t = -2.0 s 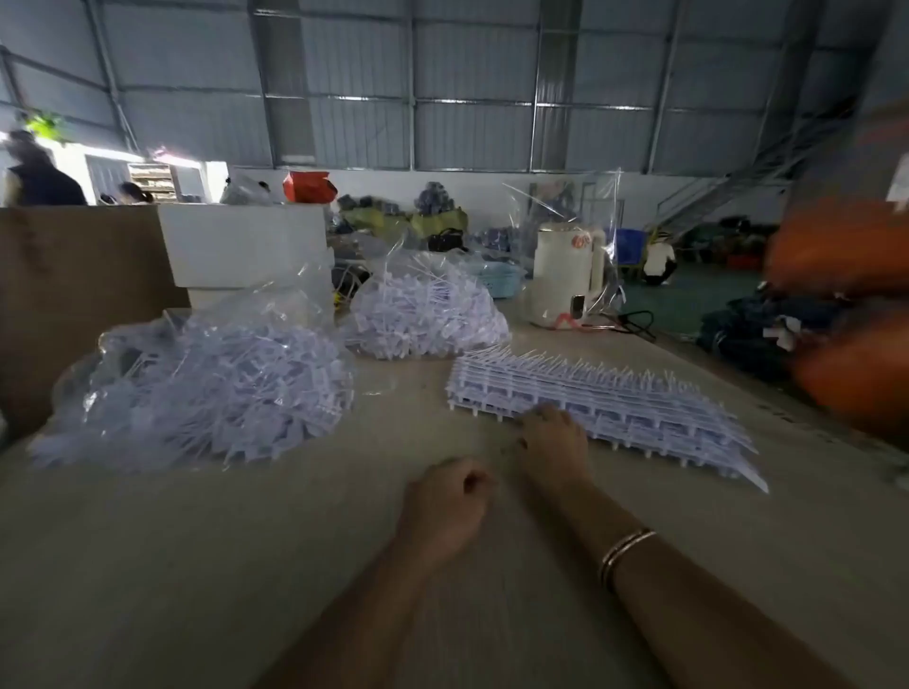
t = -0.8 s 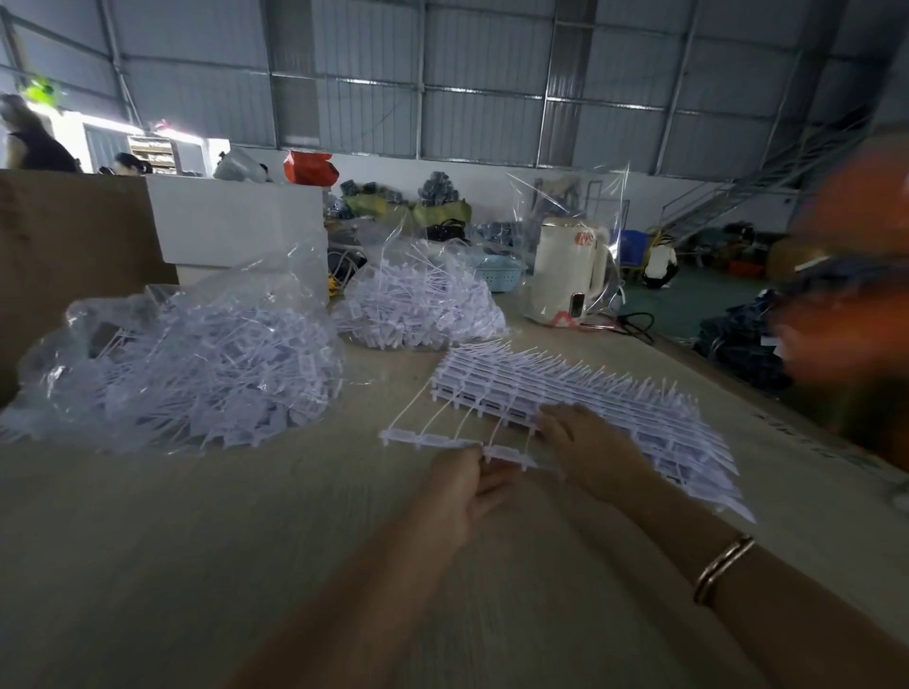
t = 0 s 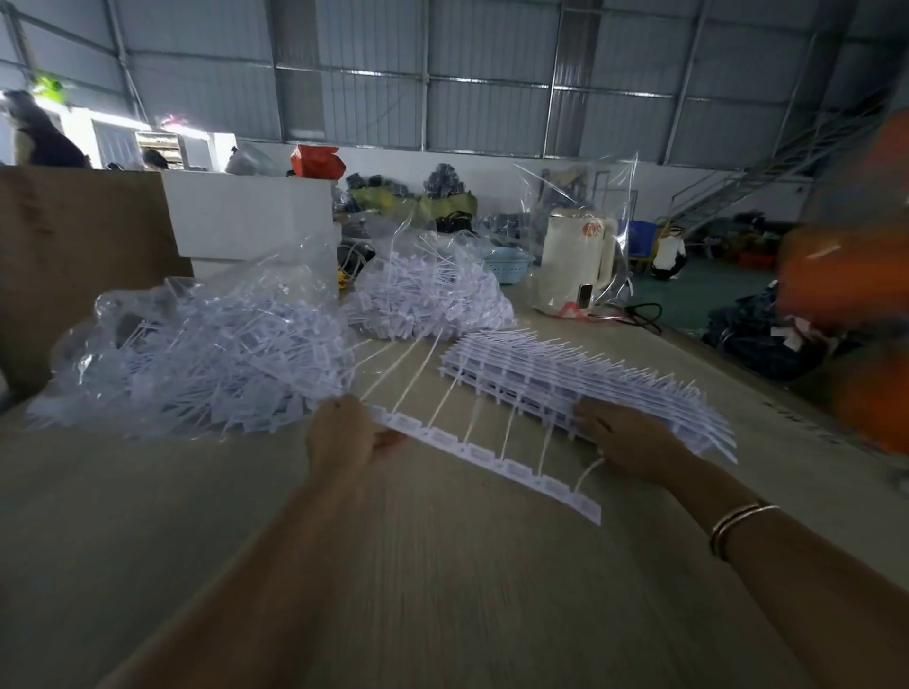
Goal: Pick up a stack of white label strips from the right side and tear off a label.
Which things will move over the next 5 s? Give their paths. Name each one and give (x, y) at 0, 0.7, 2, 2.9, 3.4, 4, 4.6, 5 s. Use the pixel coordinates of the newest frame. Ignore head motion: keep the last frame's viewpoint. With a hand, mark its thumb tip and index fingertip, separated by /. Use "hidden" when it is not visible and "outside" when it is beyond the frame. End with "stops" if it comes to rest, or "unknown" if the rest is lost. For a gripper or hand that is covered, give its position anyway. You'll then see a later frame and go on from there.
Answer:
white label strip: (447, 442) (444, 508) (539, 456) (572, 449) (551, 454) (572, 460) (558, 470) (540, 468)
left hand: (348, 401)/(362, 404) (457, 419)/(476, 440) (430, 465)/(419, 466) (426, 452)/(424, 475) (432, 449)/(415, 470) (435, 452)/(433, 464) (412, 444)/(405, 470) (431, 437)/(419, 459)
right hand: (575, 418)/(569, 406) (442, 533)/(430, 535) (449, 454)/(445, 460) (447, 457)/(443, 449) (448, 447)/(445, 462) (425, 457)/(432, 414) (444, 470)/(447, 446) (452, 443)/(442, 446)

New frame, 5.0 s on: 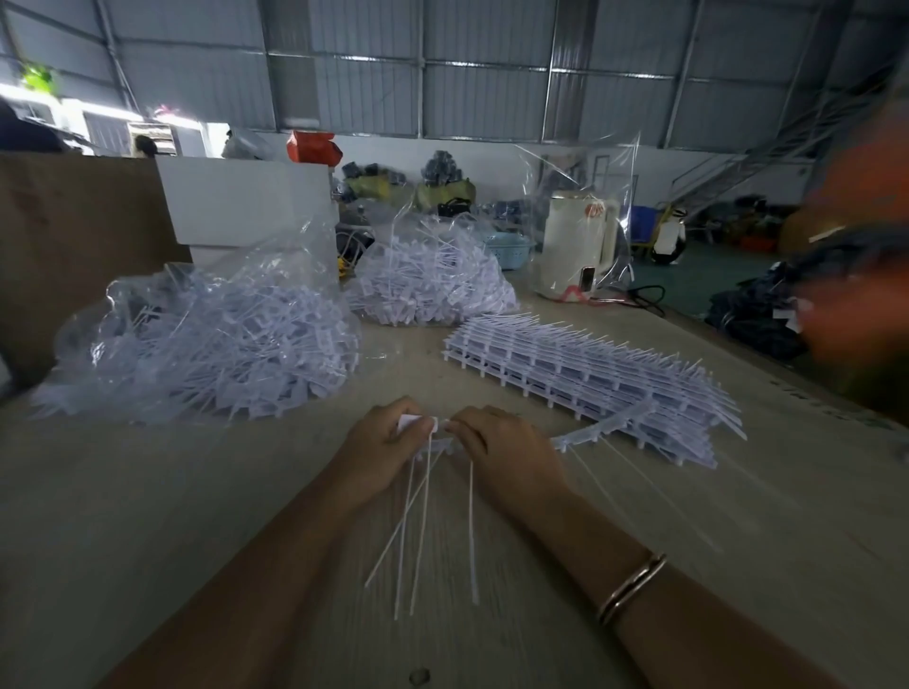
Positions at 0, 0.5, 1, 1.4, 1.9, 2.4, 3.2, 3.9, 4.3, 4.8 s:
white label strip: (547, 445) (564, 435) (550, 446) (576, 442) (530, 447) (527, 441) (518, 443) (543, 429) (503, 436) (487, 428)
left hand: (437, 416)/(426, 437) (426, 421)/(417, 413) (429, 431)/(432, 444) (420, 420)/(418, 418) (424, 424)/(433, 434) (430, 416)/(428, 434) (431, 424)/(433, 437) (407, 408)/(409, 427) (436, 419)/(445, 427) (428, 416)/(434, 424)
right hand: (459, 421)/(448, 425) (446, 433)/(454, 418) (461, 440)/(462, 433) (469, 431)/(474, 417) (463, 448)/(466, 432) (459, 421)/(453, 425) (460, 429)/(458, 399) (495, 395)/(487, 410) (430, 436)/(441, 419) (463, 420)/(455, 420)

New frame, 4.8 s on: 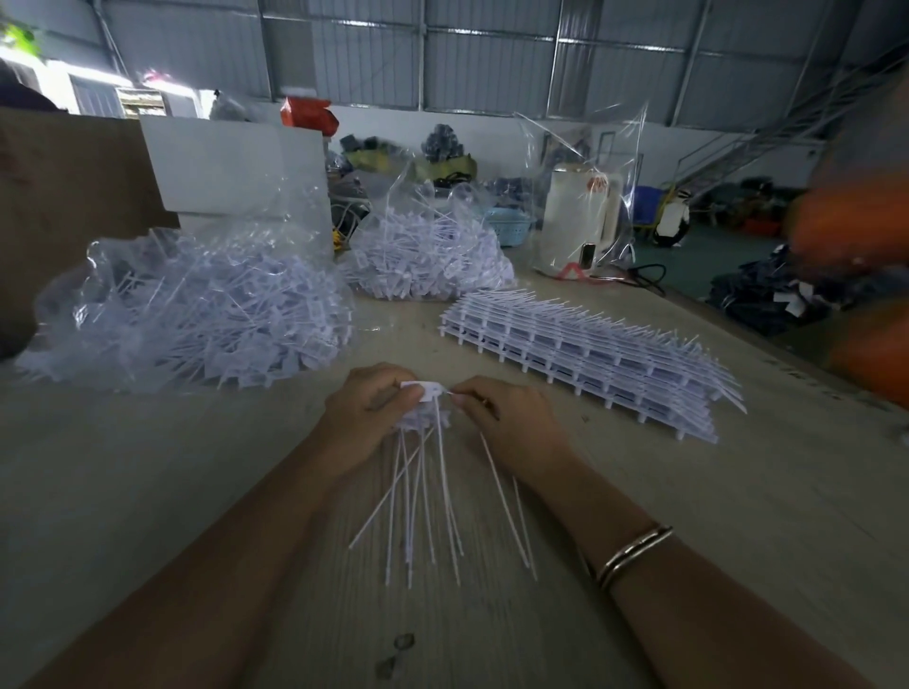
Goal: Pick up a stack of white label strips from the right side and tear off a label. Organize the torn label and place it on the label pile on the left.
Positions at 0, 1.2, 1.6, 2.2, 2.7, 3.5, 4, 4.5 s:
white label strip: (480, 401) (476, 400) (467, 405) (446, 400) hidden hidden hidden hidden
bunch of white label ties: (415, 455) (415, 455) (415, 455) (415, 455) (415, 455) (423, 427) (401, 366) (390, 371)
left hand: (420, 387)/(426, 396) (418, 386)/(419, 390) (410, 378)/(405, 368) (417, 394)/(421, 393) (384, 371)/(392, 383) (422, 440)/(404, 423) (408, 385)/(396, 357) (461, 415)/(468, 387)
right hand: (456, 392)/(448, 393) (466, 389)/(452, 392) (446, 405)/(448, 391) (459, 396)/(448, 396) (504, 367)/(496, 368) (504, 372)/(478, 418) (515, 369)/(488, 412) (504, 372)/(497, 388)

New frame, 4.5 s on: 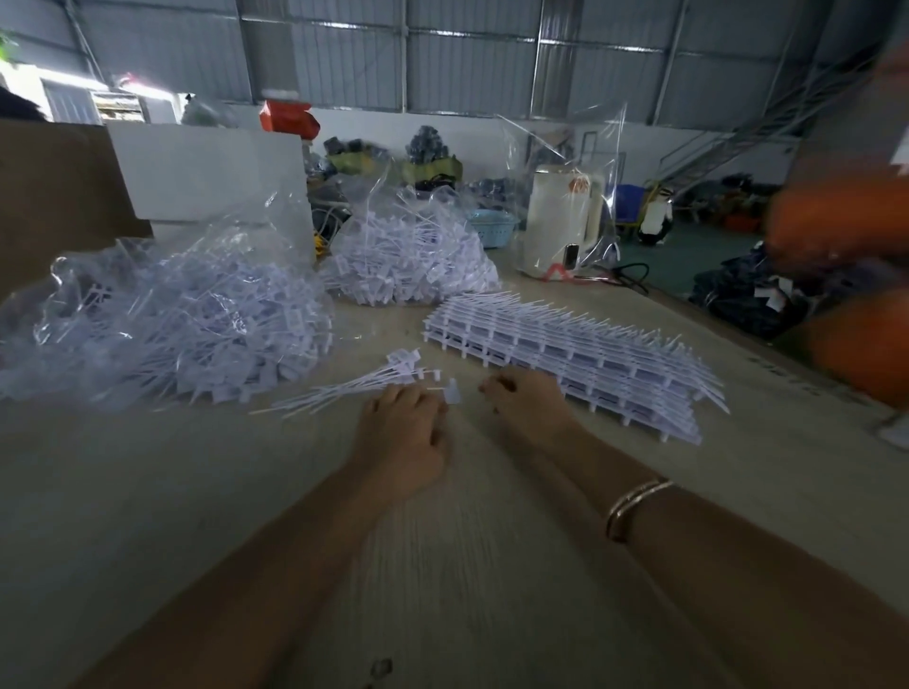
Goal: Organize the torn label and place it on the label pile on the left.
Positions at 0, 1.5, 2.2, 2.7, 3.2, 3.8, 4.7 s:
white label strip: hidden (545, 440) (489, 382) (551, 427) (597, 429) (558, 428) (542, 423)
left hand: (443, 424)/(449, 395) (506, 408)/(523, 430) (396, 414)/(407, 422) (387, 422)/(390, 430) (376, 413)/(383, 414) (404, 425)/(393, 437) (393, 405)/(409, 410)
right hand: (486, 378)/(479, 395) (477, 324)/(474, 315) (411, 421)/(402, 398) (433, 435)/(420, 396) (441, 405)/(440, 406) (420, 434)/(427, 429) (398, 426)/(402, 406)

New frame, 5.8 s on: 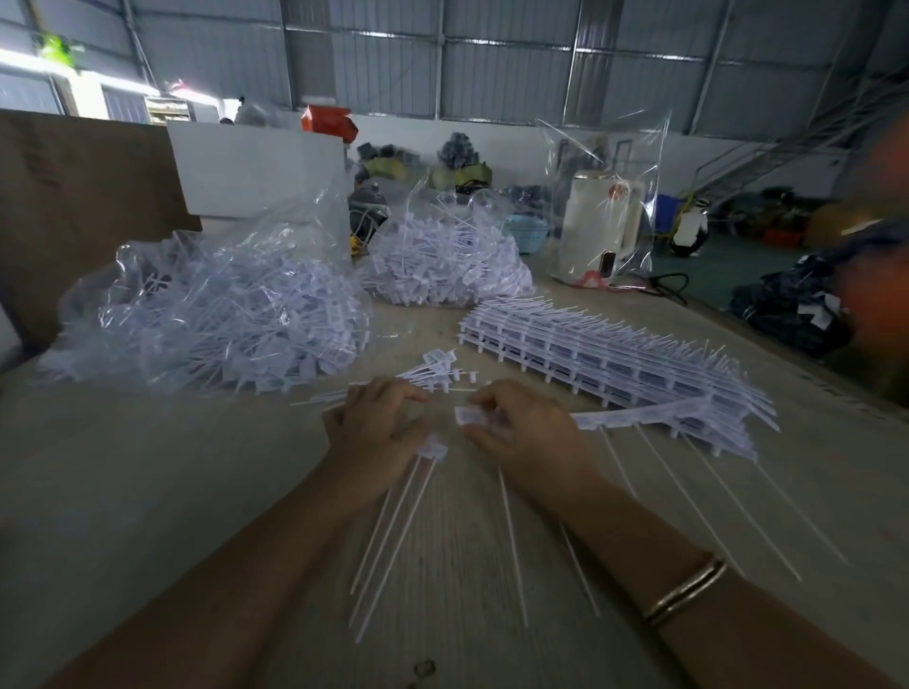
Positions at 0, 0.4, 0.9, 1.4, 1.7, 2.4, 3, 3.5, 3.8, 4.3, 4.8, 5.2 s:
white label strip: (589, 420) (546, 425) (594, 430) (531, 431) (598, 423) (520, 432) (511, 432) (561, 417) (501, 427) (477, 425) (518, 419) (453, 418)
left hand: (433, 421)/(435, 409) (443, 422)/(438, 435) (423, 410)/(420, 402) (438, 418)/(434, 428) (424, 405)/(420, 408) (434, 415)/(428, 424) (446, 409)/(450, 413) (421, 401)/(424, 398) (421, 394)/(432, 393) (435, 418)/(432, 424) (422, 403)/(417, 394) (434, 409)/(431, 415)
right hand: (462, 417)/(466, 403) (468, 437)/(466, 415) (494, 413)/(494, 409) (470, 431)/(466, 416) (513, 402)/(510, 404) (464, 424)/(463, 422) (424, 433)/(439, 402) (502, 398)/(499, 408) (451, 429)/(461, 404) (465, 428)/(464, 418) (490, 422)/(493, 409) (456, 426)/(456, 413)

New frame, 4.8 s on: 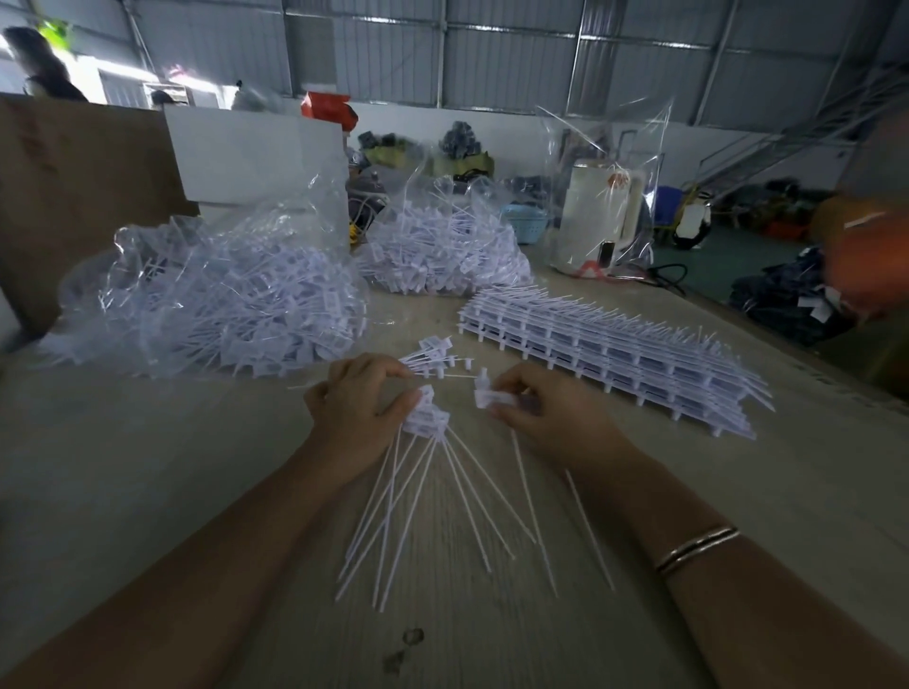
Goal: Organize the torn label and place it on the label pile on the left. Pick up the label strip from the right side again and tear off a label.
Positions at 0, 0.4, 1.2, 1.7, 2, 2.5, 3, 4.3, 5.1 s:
stack of white label strips: (611, 351) (611, 351) (611, 351) (611, 351) (611, 351) (611, 351) (611, 351) (593, 396) (605, 373)
white label strip: (511, 402) (447, 401) (504, 391) hidden hidden hidden hidden hidden hidden
bunch of white label ties: (423, 457) (423, 457) (423, 457) (418, 447) (404, 431) (418, 347) (420, 338) stops
left hand: (417, 386)/(413, 378) (428, 391)/(426, 397) (404, 373)/(405, 386) (435, 416)/(368, 456) (398, 438)/(393, 423) (429, 370)/(410, 339) (388, 356)/(405, 322) (593, 394)/(558, 380) (597, 454)/(564, 365)
right hand: (484, 405)/(487, 393) (450, 408)/(450, 396) (489, 393)/(486, 400) (473, 424)/(474, 447) (487, 418)/(444, 419) (517, 401)/(481, 403) (504, 413)/(469, 418) (546, 330)/(562, 312) (599, 406)/(591, 375)

